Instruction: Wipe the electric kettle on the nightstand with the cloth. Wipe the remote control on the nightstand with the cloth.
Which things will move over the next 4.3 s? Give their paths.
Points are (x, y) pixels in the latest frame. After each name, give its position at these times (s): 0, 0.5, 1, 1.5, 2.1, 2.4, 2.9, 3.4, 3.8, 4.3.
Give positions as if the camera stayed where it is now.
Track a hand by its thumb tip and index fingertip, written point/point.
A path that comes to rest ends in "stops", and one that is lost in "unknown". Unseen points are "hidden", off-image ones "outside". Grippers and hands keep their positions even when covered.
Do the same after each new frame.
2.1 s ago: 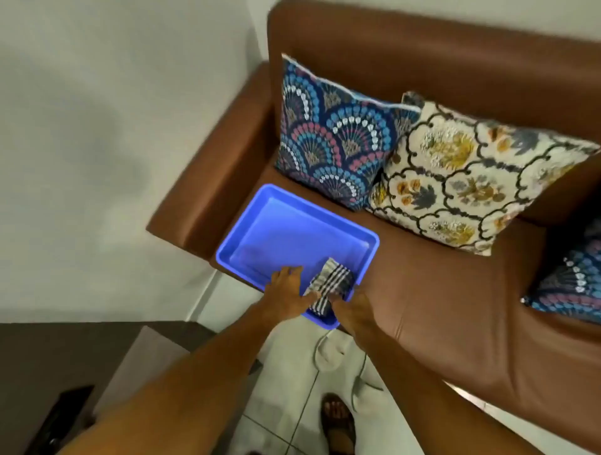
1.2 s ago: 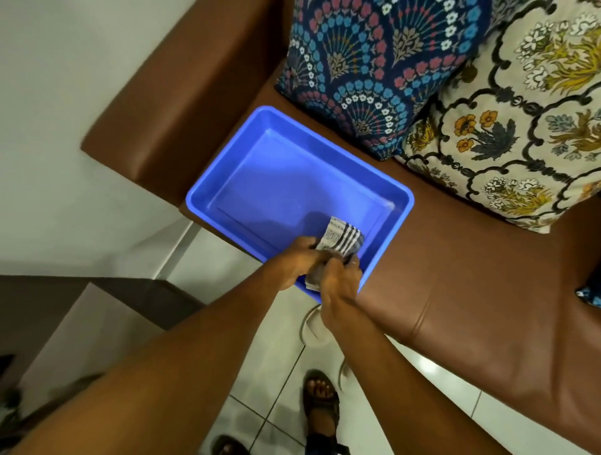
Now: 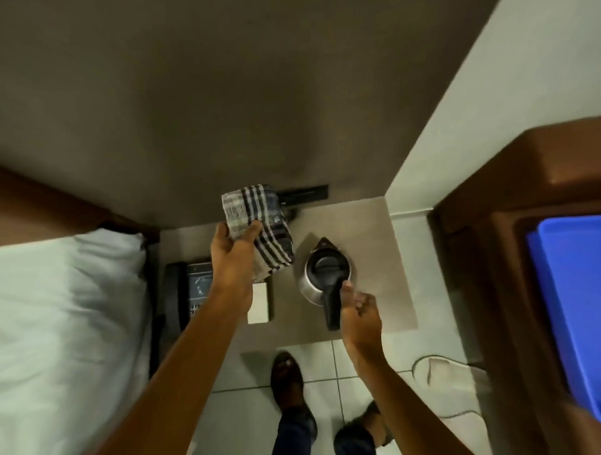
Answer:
black and white checked cloth: (260, 230) (229, 262) (294, 288) (282, 266) (304, 283) (325, 261) (274, 293) (247, 296) (229, 293) (209, 286)
steel electric kettle with black handle: (325, 276) (315, 279) (322, 263) (322, 266) (320, 272) (315, 281) (330, 279) stops
left hand: (258, 226)/(250, 214) (228, 260)/(220, 250) (282, 305)/(289, 280) (269, 291)/(271, 263) (290, 297)/(299, 273) (312, 273)/(328, 253) (259, 312)/(267, 293) (237, 321)/(243, 299) (219, 318)/(226, 299) (209, 303)/(207, 281)
right hand: (346, 283)/(344, 295) (351, 278)/(325, 296) (371, 266)/(352, 294) (365, 267)/(349, 294) (360, 275)/(343, 296) (358, 281)/(338, 294) (358, 283)/(346, 301) (354, 296)/(341, 300) (356, 312)/(364, 312) (238, 307)/(259, 288)

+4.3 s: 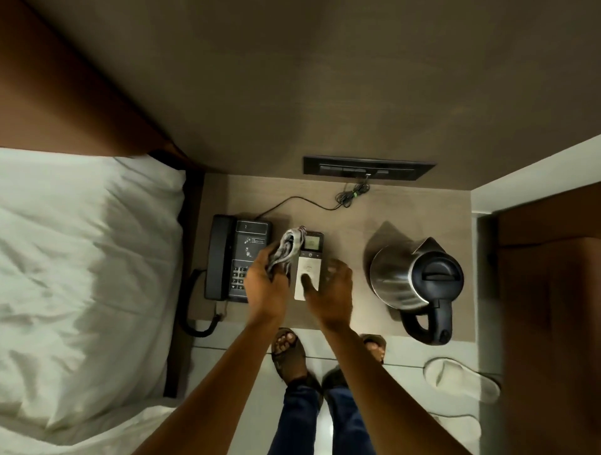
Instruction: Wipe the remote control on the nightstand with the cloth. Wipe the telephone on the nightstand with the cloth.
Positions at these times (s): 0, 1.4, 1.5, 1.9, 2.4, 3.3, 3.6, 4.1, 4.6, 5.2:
black and white checked cloth: (285, 250) (320, 288) (321, 238) (324, 295) (290, 331) (284, 306) (251, 234) (257, 260) (258, 231) (248, 330)
white remote control with display: (309, 265) (324, 259) (322, 266) (323, 258) (313, 273) (321, 269) stops
left hand: (280, 269)/(282, 244) (300, 298)/(314, 283) (299, 255)/(311, 235) (309, 314)/(325, 294) (272, 336)/(286, 328) (261, 316)/(277, 302) (232, 258)/(239, 234) (248, 289)/(257, 262) (248, 253)/(259, 224) (235, 341)/(246, 322)
right hand: (304, 279)/(328, 262) (339, 246)/(306, 257) (332, 247)/(308, 249) (338, 244)/(305, 258) (329, 259)/(304, 264) (327, 260)/(338, 253) (296, 257)/(302, 230) (280, 270)/(267, 232) (282, 274)/(270, 236) (275, 271)/(267, 232)

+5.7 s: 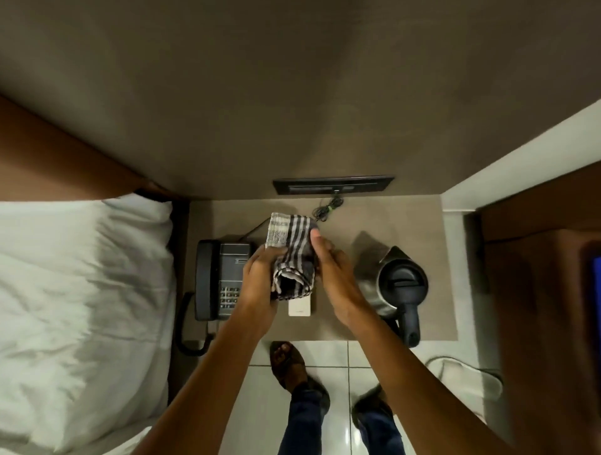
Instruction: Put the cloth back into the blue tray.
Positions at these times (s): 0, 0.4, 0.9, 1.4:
black and white checked cloth: (292, 255) (453, 251) outside outside
left hand: (287, 252)/(290, 243) (460, 247)/(452, 234) outside outside
right hand: (311, 233)/(296, 240) (478, 239)/(468, 234) outside outside

